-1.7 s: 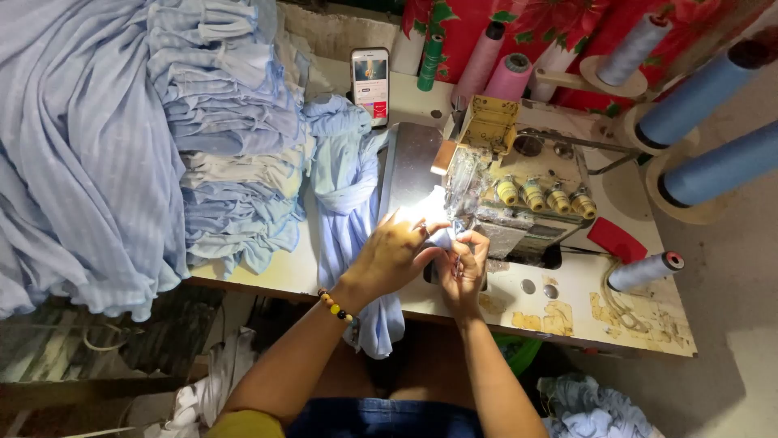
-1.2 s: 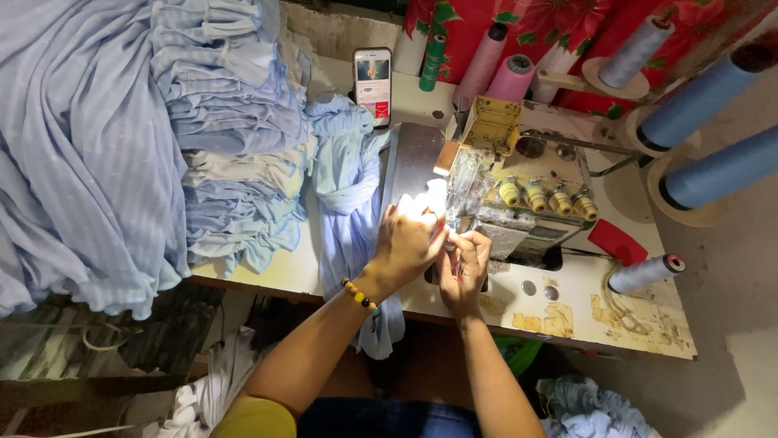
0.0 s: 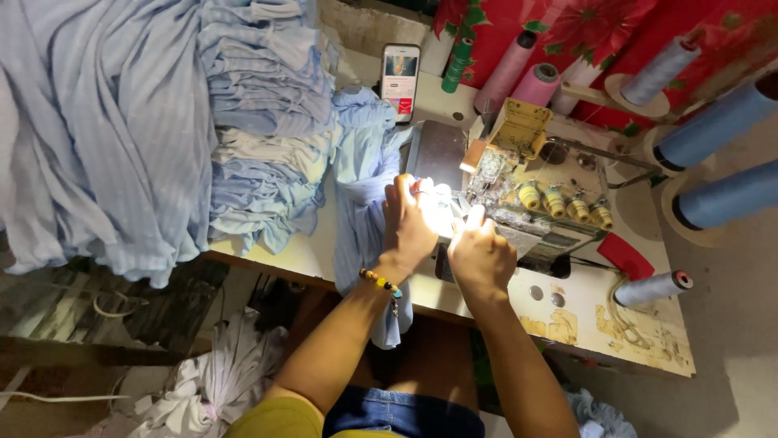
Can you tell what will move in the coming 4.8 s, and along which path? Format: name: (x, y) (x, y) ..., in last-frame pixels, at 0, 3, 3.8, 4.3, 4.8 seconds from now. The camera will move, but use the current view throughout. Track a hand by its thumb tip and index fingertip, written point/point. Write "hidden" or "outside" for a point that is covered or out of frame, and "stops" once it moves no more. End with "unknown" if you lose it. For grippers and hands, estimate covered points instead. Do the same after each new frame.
light blue fabric bundle: (363, 207) (364, 214) (386, 202) (384, 185) (381, 199)
metal thread snips: (462, 215) hidden (493, 266) (477, 261) (475, 258)
left hand: (424, 205)/(424, 191) (416, 247)/(423, 234) (478, 180)/(468, 179) (459, 176)/(450, 182) (474, 242)/(465, 245)
right hand: (460, 228)/(475, 231) (482, 257)/(467, 247) (463, 254)/(477, 260) (456, 243)/(467, 246) (462, 246)/(464, 242)

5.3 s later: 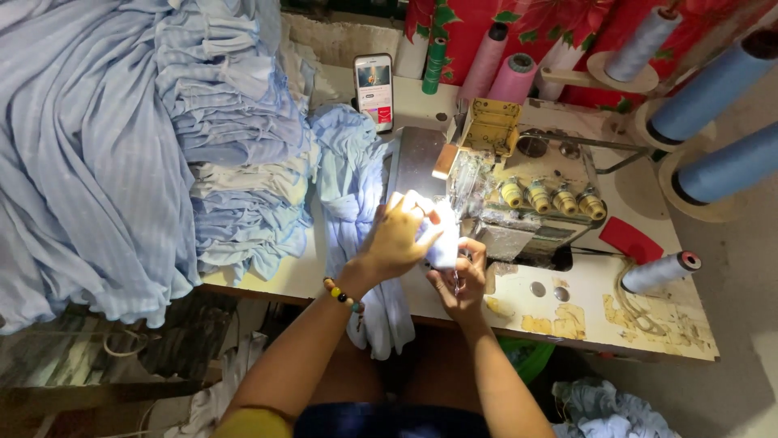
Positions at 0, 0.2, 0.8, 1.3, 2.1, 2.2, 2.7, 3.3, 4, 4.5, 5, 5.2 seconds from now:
metal thread snips: (457, 279) (457, 277) (460, 281) (461, 280) (461, 265) (460, 263) (471, 263) (448, 220) (458, 227) (478, 267) (478, 290) (502, 296)
left hand: (441, 234)/(429, 232) (436, 220)/(428, 221) (437, 266)/(428, 264) (440, 256)/(438, 249) (436, 220)/(428, 219) (432, 215)/(427, 206) (415, 213)/(412, 193) (409, 211)/(406, 193) (391, 214)/(387, 204) (354, 169)/(340, 146) (436, 223)/(430, 216) (449, 268)/(451, 262)
right hand: (430, 272)/(442, 269) (429, 270)/(440, 265) (437, 269)/(445, 271) (436, 268)/(447, 265) (448, 246)/(450, 243) (447, 246)/(449, 242) (453, 250)/(466, 266) (444, 238)/(463, 231) (450, 246)/(473, 236) (468, 265)/(471, 290) (467, 274)/(465, 286) (500, 276)/(490, 280)

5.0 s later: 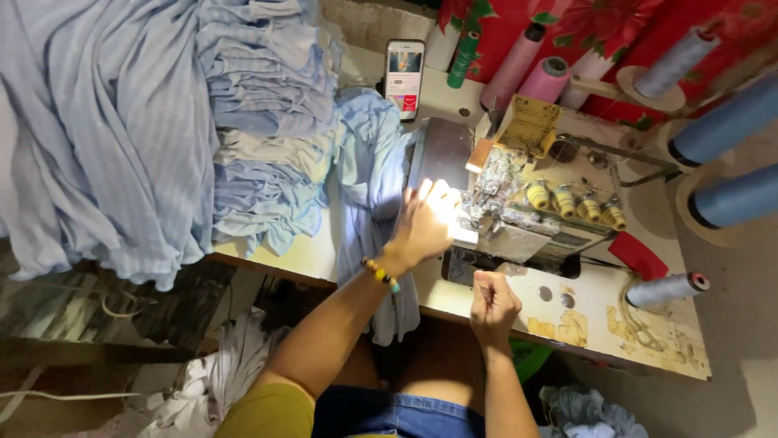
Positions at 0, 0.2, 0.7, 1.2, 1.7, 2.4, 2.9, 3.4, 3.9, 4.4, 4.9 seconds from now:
light blue fabric bundle: (373, 204) (373, 204) (368, 218) (376, 230) (388, 240) (383, 215) (379, 209) (380, 198) stops
metal thread snips: (491, 292) (515, 300) (519, 297) (454, 313) (493, 294) (495, 287) (483, 284) (487, 265) (482, 265) stops
left hand: (458, 221)/(452, 213) (467, 267)/(471, 262) (384, 310)/(361, 316) (378, 289)/(389, 278) (403, 312)/(378, 301) (452, 283)/(454, 269) (461, 216)/(449, 217) (464, 186)/(455, 191) (474, 224)/(460, 232) (482, 252)/(468, 253) (462, 212)/(463, 203)
right hand: (481, 275)/(478, 286) (515, 280)/(504, 283) (518, 278)/(508, 277) (466, 309)/(418, 330) (468, 293)/(464, 291) (456, 282)/(460, 278) (452, 272)/(468, 278) (457, 253)/(468, 251) (458, 249)/(470, 249) (471, 247)/(469, 253) (462, 248)/(463, 248)

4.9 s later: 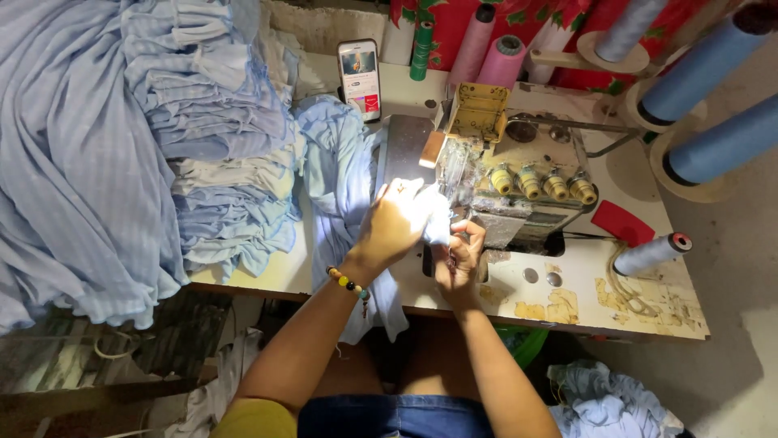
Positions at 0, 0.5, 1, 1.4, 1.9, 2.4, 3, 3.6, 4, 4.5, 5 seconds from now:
light blue fabric bundle: (345, 207) (342, 207) (341, 210) (341, 209) (338, 209) (335, 208) (321, 213) (337, 226) (330, 234) (341, 226) (346, 207)
metal thread snips: (452, 259) (453, 256) (455, 271) (455, 258) (458, 261) (445, 227) (450, 213) (473, 264) (477, 268) (483, 276) (461, 264)
left hand: (427, 205)/(428, 197) (422, 241)/(417, 239) (427, 251)/(433, 243) (432, 233)/(428, 225) (428, 197)/(421, 190) (404, 202)/(398, 184) (372, 184)/(366, 180) (342, 330)/(330, 326) (377, 315)/(377, 342) (412, 275)/(415, 271) (429, 190)/(420, 192)
right hand: (435, 242)/(436, 242) (432, 243)/(438, 236) (432, 256)/(439, 256) (439, 240)/(442, 238) (442, 242)/(449, 248) (439, 238)/(459, 234) (443, 231)/(466, 228) (479, 274)/(479, 269) (382, 367)/(382, 319) (447, 270)/(463, 255) (440, 263)/(436, 275)

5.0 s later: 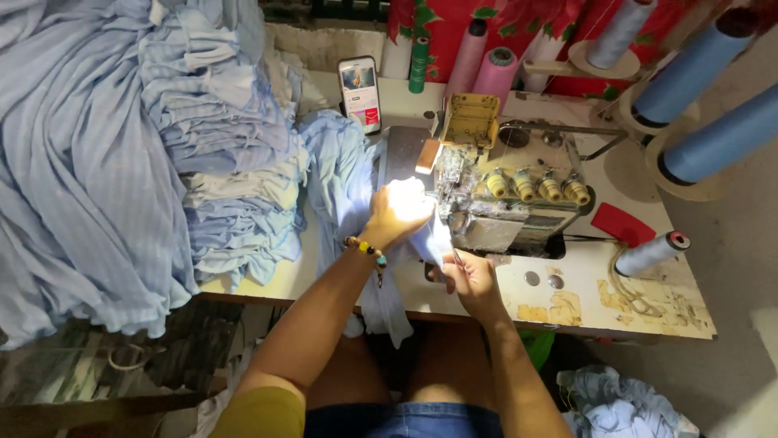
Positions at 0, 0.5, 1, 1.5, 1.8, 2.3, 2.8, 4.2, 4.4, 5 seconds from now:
metal thread snips: (461, 264) (451, 261) (451, 255) (445, 274) (446, 272) (448, 276) (447, 279) (464, 262) (450, 233) (431, 213)
left hand: (429, 195)/(420, 197) (436, 182)/(428, 185) (441, 228)/(434, 234) (432, 211)/(427, 211) (424, 205)/(419, 210) (428, 256)/(424, 252) (392, 244)/(401, 233) (411, 211)/(413, 192) (409, 207)/(405, 186) (398, 209)/(392, 193)
right hand: (441, 264)/(437, 276) (432, 245)/(436, 244) (431, 244)/(442, 240) (420, 264)/(436, 264) (422, 260)/(432, 255) (426, 262)/(439, 260) (425, 267)/(437, 264) (443, 243)/(459, 264) (445, 237)/(462, 243) (438, 226)/(450, 238)

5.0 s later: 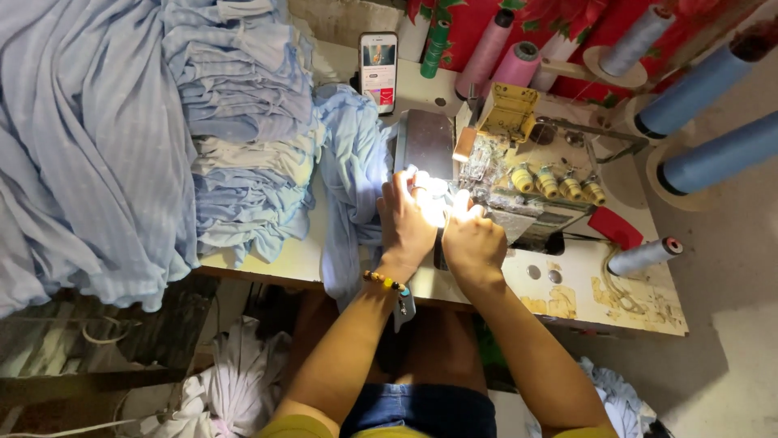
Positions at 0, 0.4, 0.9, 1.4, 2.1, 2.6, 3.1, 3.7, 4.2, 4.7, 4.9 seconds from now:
light blue fabric bundle: (354, 195) (353, 198) (366, 212) (357, 206) (370, 208) (374, 205) (374, 202) (375, 205) (372, 208) (380, 201) (374, 197)
metal thread snips: (449, 204) (454, 199) (475, 264) (480, 262) (467, 289) (455, 271) (491, 278) (502, 280) (503, 274) (500, 278) (481, 274)
left hand: (419, 198)/(414, 181) (415, 198)/(416, 191) (342, 140)/(325, 119) (357, 306)/(340, 314) (403, 256)/(403, 294) (414, 259)/(402, 297) (440, 282)/(440, 272) (460, 274)/(457, 272) (472, 300)/(449, 278) (446, 224)/(447, 232) (446, 190)/(438, 205)
right hand: (455, 218)/(466, 230) (459, 218)/(470, 227) (454, 287)/(486, 267) (464, 267)/(455, 266) (426, 312)/(438, 262) (417, 288)/(420, 270) (442, 295)/(446, 288) (458, 277)/(459, 273) (454, 293)/(468, 278) (478, 259)/(480, 258) (460, 264)/(458, 259)

